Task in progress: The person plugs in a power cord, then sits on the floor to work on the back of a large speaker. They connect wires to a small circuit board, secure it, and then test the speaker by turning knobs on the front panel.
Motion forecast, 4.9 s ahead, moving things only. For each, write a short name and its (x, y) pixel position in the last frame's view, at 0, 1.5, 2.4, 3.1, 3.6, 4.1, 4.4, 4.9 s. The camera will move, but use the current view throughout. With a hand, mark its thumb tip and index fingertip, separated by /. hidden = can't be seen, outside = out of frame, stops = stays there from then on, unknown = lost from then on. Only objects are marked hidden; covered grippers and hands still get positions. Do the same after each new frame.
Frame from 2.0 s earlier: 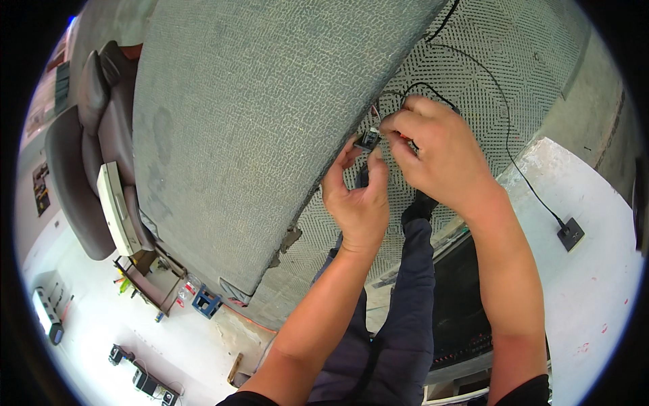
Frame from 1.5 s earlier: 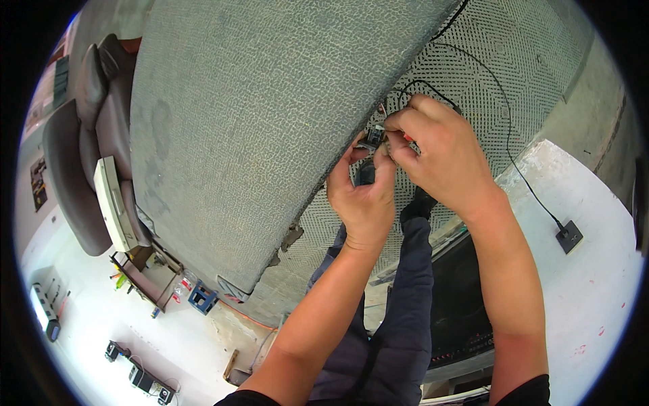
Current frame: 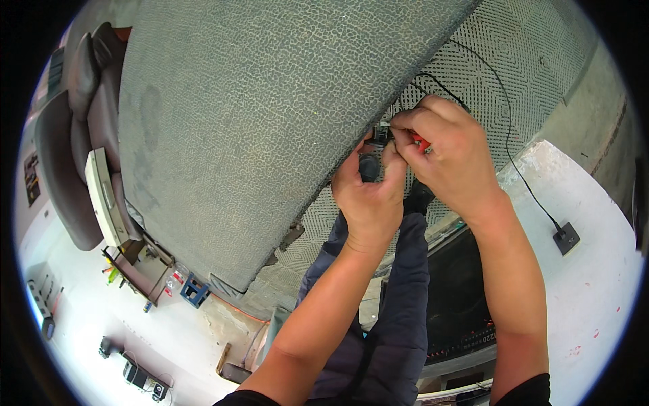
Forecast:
small green circuit board: (380, 134) (382, 139) (384, 140) (383, 139) (382, 139) (384, 139) (393, 143) (398, 134)
red and black wire with white connector: (419, 142) (419, 148) (424, 144) (423, 145) (423, 143) (427, 144) (432, 145) (455, 139)
right hand: (402, 134)/(405, 127) (401, 134)/(400, 125) (406, 136)/(409, 130) (402, 136)/(403, 129) (403, 133)/(402, 125) (403, 136)/(403, 126) (407, 137)/(407, 127) (425, 127)/(427, 119)

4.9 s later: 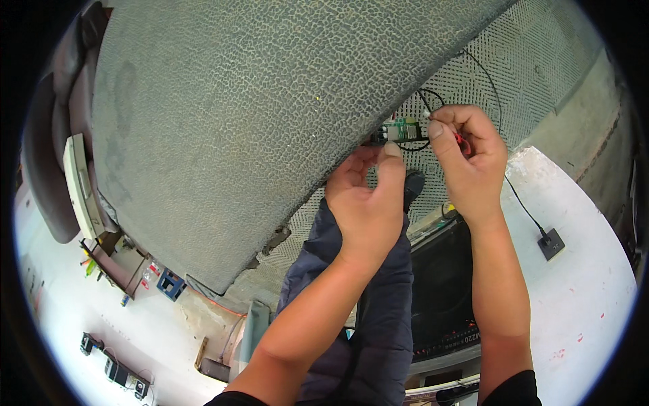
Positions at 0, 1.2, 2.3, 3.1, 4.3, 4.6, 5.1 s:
small green circuit board: (400, 131) (395, 130) (406, 98) stops
red and black wire with white connector: (459, 141) (443, 115) hidden hidden hidden hidden hidden
left hand: (389, 149)/(371, 130) (388, 135)/(387, 130) (225, 250)/(172, 206) (194, 244)/(185, 191) (221, 102)/(205, 42) (214, 107)/(200, 46) (206, 112)/(194, 51)
right hand: (428, 126)/(431, 118) (409, 111)/(406, 106) (419, 199)/(426, 181) (212, 265)/(225, 242) (254, 171)/(262, 164) (253, 173)/(259, 166) (248, 174)/(253, 166)

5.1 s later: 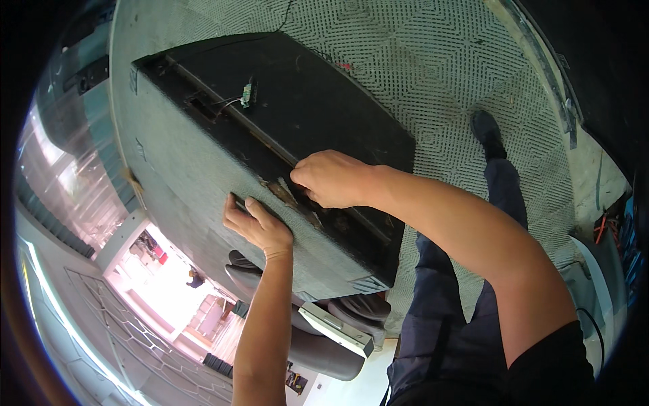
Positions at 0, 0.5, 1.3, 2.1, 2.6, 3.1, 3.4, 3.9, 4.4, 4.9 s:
right hand: (311, 193)/(310, 186) (323, 194)/(326, 191) (333, 213)/(342, 210) (307, 190)/(314, 187) (307, 193)/(320, 189) (348, 230)/(353, 218) (343, 196)/(345, 169) (381, 248)/(367, 226) (391, 248)/(372, 231) (381, 194)/(380, 191)

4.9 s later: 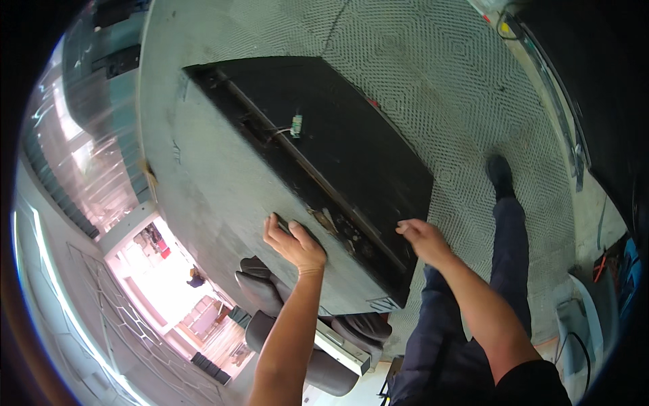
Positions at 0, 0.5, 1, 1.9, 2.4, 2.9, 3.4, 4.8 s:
large speaker cabinet: (294, 183) (294, 183) (294, 183) (318, 194) (329, 181) (338, 176) (354, 157) (329, 202)
left hand: (291, 223)/(272, 216) (307, 225)/(283, 217) (327, 214)/(299, 206) (354, 258)/(352, 249) (355, 232)/(358, 219) (350, 214)/(357, 197) (367, 235)/(368, 228) (327, 293)/(326, 286)
right hand: (401, 226)/(400, 223) (375, 191)/(388, 182) (342, 163)/(343, 144) (230, 197)/(222, 182) (223, 207)/(217, 186) (210, 220)/(206, 193) (214, 213)/(207, 188) (217, 210)/(215, 189)

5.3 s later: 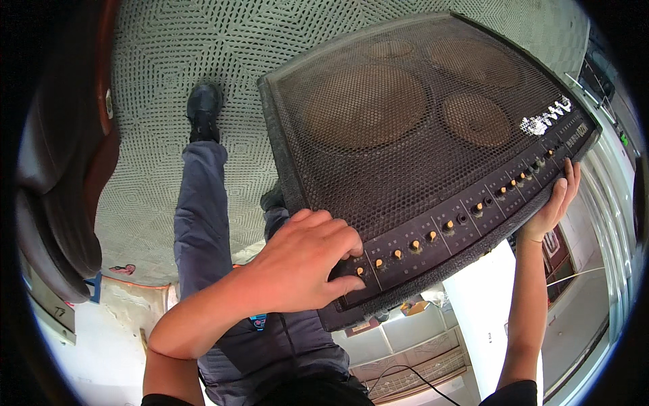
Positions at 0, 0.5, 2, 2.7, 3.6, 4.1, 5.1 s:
large speaker cabinet: (416, 157) (417, 158) (416, 156) (416, 156) (420, 157) (419, 158) (478, 157)
left hand: (352, 279)/(352, 262) (349, 278)/(343, 262) (364, 284)/(359, 265) (390, 270)/(386, 256) (395, 272)/(386, 245) (387, 273)/(383, 258) (426, 229)/(425, 213)
right hand: (565, 182)/(565, 157) (567, 183)/(566, 159) (567, 185)/(566, 160) (565, 183)/(566, 159) (567, 185)/(566, 160) (567, 188)/(567, 162) (550, 176)/(556, 158)

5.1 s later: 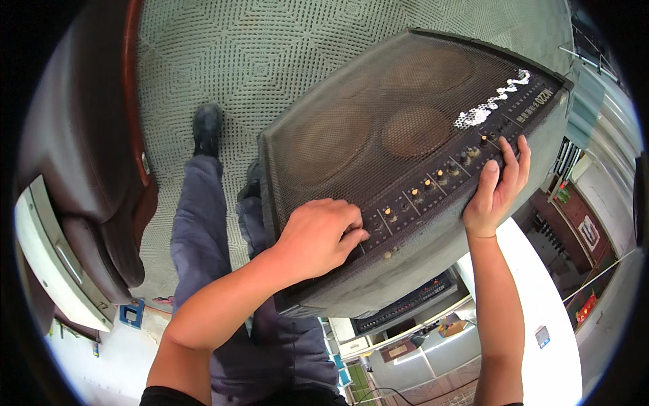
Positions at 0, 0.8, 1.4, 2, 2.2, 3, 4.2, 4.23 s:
large speaker cabinet: (406, 167) (420, 136) (428, 134) (436, 131) (437, 133) (435, 138) stops
left hand: (359, 237)/(355, 225) (383, 228)/(386, 219) (392, 225)/(387, 209) (476, 150)/(478, 147) (475, 151)/(479, 144) (446, 167)/(436, 165) (451, 173)/(438, 168) (451, 174)/(437, 169)
right hand: (492, 162)/(503, 140) (491, 175)/(500, 153) (487, 176)/(497, 155) (486, 174)/(508, 153) stops

